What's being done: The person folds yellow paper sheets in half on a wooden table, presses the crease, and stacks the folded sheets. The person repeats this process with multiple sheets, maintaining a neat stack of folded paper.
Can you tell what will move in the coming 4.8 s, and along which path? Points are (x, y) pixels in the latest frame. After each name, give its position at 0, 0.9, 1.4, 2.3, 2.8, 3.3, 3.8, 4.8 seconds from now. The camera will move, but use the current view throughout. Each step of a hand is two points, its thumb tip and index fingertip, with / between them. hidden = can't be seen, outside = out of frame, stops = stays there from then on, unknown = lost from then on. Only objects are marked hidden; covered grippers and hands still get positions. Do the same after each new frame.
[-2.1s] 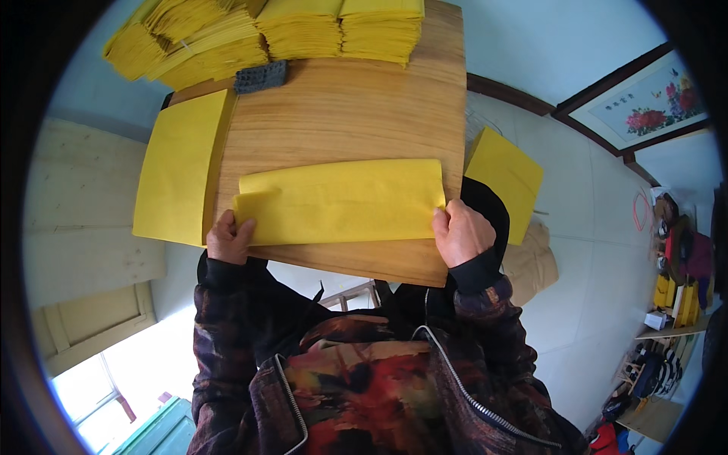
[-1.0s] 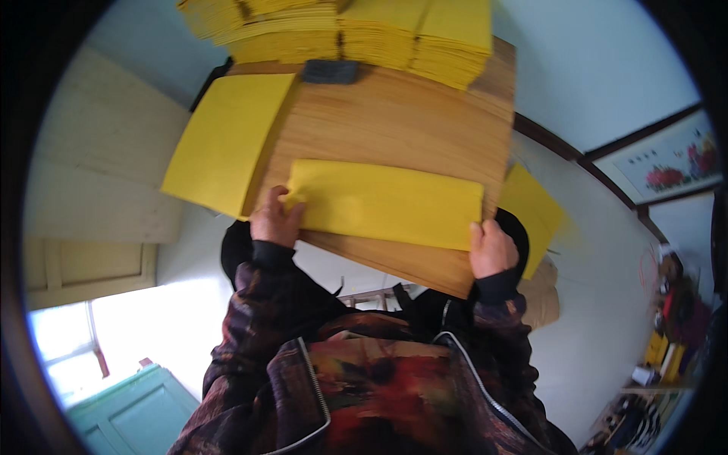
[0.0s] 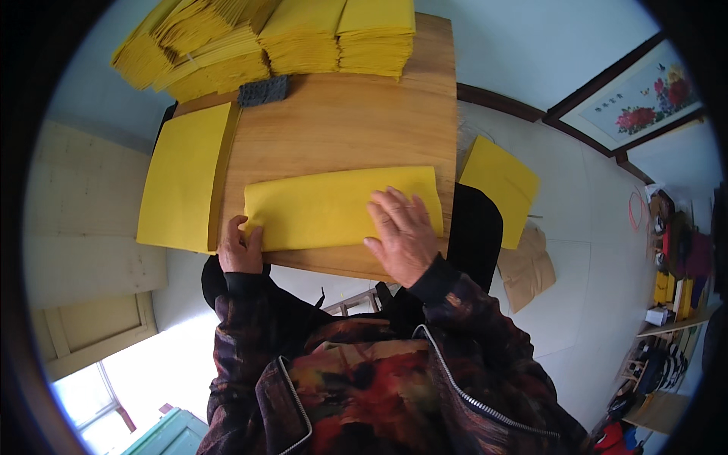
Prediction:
left hand: (257, 230)/(245, 220) (265, 229)/(251, 221) (267, 229)/(251, 221) (341, 229)/(316, 191) (334, 228)/(313, 192) (338, 225)/(314, 187) (342, 222)/(318, 186) (297, 218)/(272, 183)
right hand: (370, 244)/(373, 207) (378, 234)/(382, 188) (379, 234)/(384, 187) (364, 232)/(370, 191) (333, 225)/(356, 178) (405, 209)/(433, 169) (351, 212)/(358, 173) (345, 218)/(359, 178)

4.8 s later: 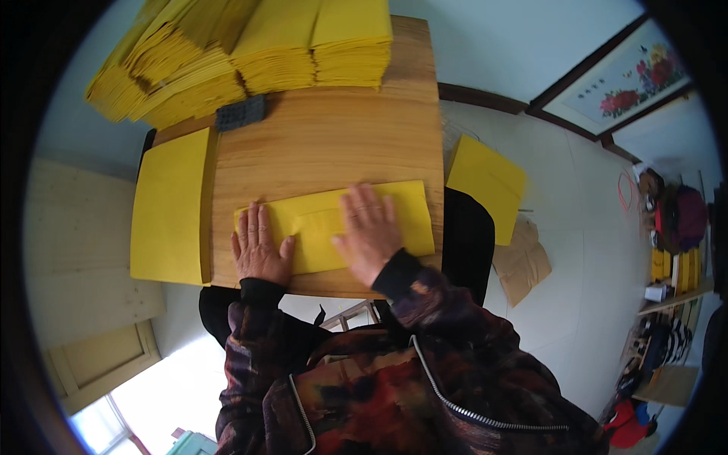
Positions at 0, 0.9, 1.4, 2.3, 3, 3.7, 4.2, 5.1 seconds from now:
folded yellow paper: (332, 227) (333, 225) (331, 222) (334, 222) (338, 223) (327, 219) (350, 223) (365, 237)
left hand: (288, 240)/(259, 207) (290, 233)/(261, 204) (289, 233)/(259, 203) (290, 231)/(261, 202) (290, 236)/(263, 205) (281, 235)/(256, 206) (290, 253)/(267, 228) (340, 240)/(322, 225)
right hand: (336, 237)/(346, 196) (385, 220)/(402, 179) (370, 219)/(392, 177) (389, 215)/(408, 174) (396, 214)/(412, 174) (358, 218)/(378, 177) (448, 242)/(458, 225) (419, 210)/(423, 205)

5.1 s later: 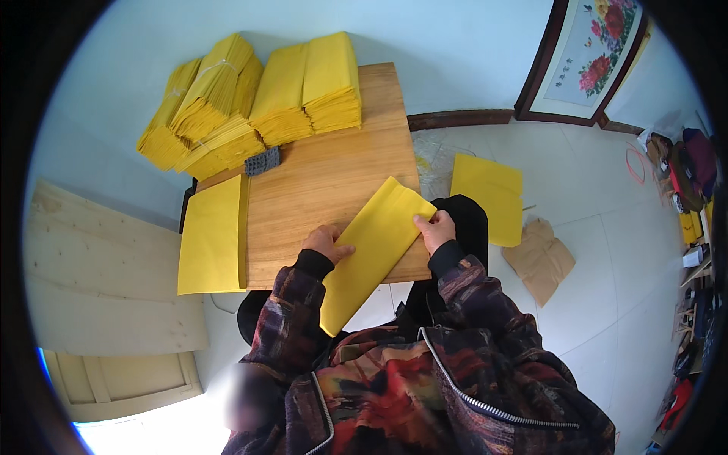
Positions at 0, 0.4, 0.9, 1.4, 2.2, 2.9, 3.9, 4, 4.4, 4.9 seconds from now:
folded yellow paper: (373, 247) (356, 200) (317, 179) (327, 166) (344, 198) (349, 236) stops
left hand: (351, 251)/(336, 242) (335, 227)/(335, 209) (312, 204)/(312, 188) (326, 205)/(327, 189) (320, 218)/(329, 202) (326, 231)/(327, 210) (286, 269)/(265, 248) (288, 267)/(267, 246) stops
right hand: (415, 218)/(420, 215) (393, 157)/(401, 158) (321, 145)/(323, 123) (339, 182)/(336, 163) (354, 201)/(354, 199) (369, 248)/(368, 234) (419, 216)/(424, 193) (418, 216)/(424, 192) (417, 217)/(423, 193) (430, 219)/(434, 211)

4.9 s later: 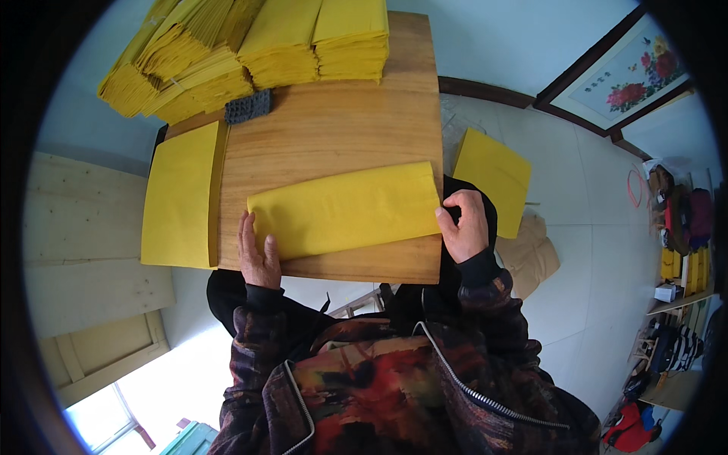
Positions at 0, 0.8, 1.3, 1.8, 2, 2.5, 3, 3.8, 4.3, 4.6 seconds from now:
left hand: (273, 239)/(250, 215) (333, 278)/(315, 237) (328, 278)/(307, 242) (322, 273)/(307, 239) (368, 225)/(357, 190) (295, 219)/(271, 188) (287, 220)/(266, 191) (291, 218)/(268, 189) (296, 213)/(271, 186) (300, 211)/(277, 184)
right hand: (445, 211)/(453, 203) (345, 254)/(332, 219) (296, 245)/(294, 213) (370, 218)/(393, 171) (381, 212)/(399, 169) (374, 211)/(395, 170) (322, 212)/(344, 168) (350, 210)/(368, 168) (313, 225)/(314, 185) (380, 200)/(393, 158)

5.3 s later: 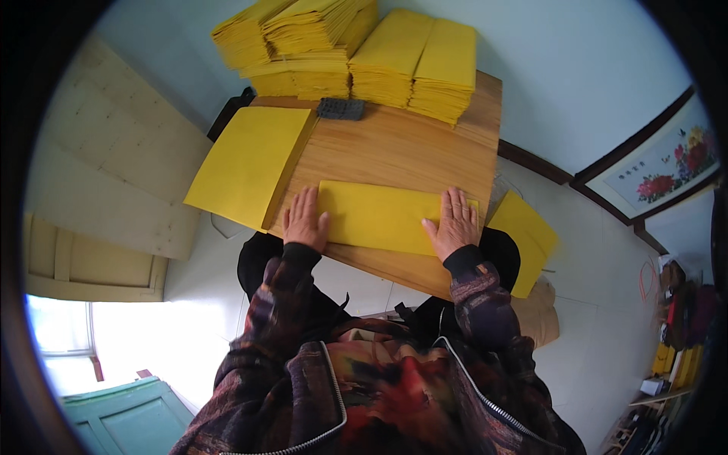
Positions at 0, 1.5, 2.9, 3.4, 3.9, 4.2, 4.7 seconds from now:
folded yellow paper: (392, 218) (356, 134) (386, 164) (388, 224) (396, 220) (393, 221) (387, 224)
left hand: (327, 217)/(314, 192) (351, 195)/(351, 178) (373, 204)/(373, 192) (394, 237)/(400, 236) (350, 233)/(355, 212) (354, 227)/(347, 197) (350, 232)/(339, 200)
right hand: (425, 223)/(447, 192) (403, 174)/(399, 157) (411, 197)/(405, 183) (412, 214)/(403, 203) (367, 225)/(365, 209) (366, 224)/(372, 198) (412, 217)/(426, 187)

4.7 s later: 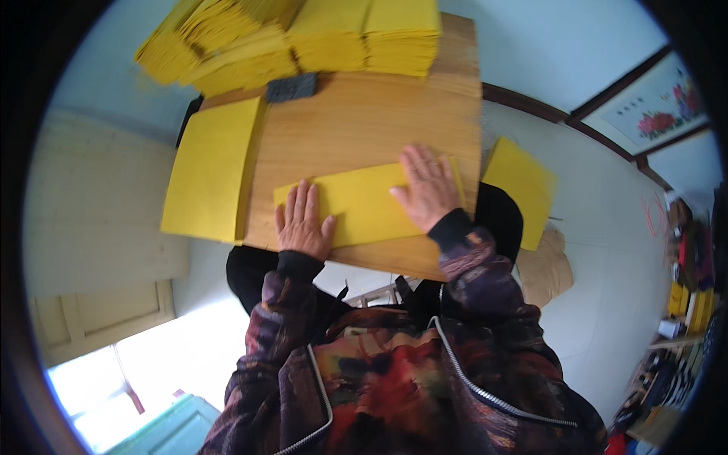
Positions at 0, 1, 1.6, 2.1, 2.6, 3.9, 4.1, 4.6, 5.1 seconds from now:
folded yellow paper: (369, 204) (380, 217) (384, 216) (387, 223) (389, 227) (403, 10) (384, 30) outside outside
left hand: (329, 219)/(310, 188) (287, 243)/(274, 235) (298, 242)/(287, 233) (298, 251)/(296, 241) (306, 257)/(309, 251) outside (357, 23)/(364, 18) outside outside
right hand: (394, 190)/(405, 153) (462, 209)/(480, 184) (459, 206)/(469, 204) (464, 205)/(472, 203) (466, 205)/(469, 198) (435, 97)/(441, 72) (421, 119)/(426, 93) (397, 52)/(397, 44) (386, 22)/(372, 20)

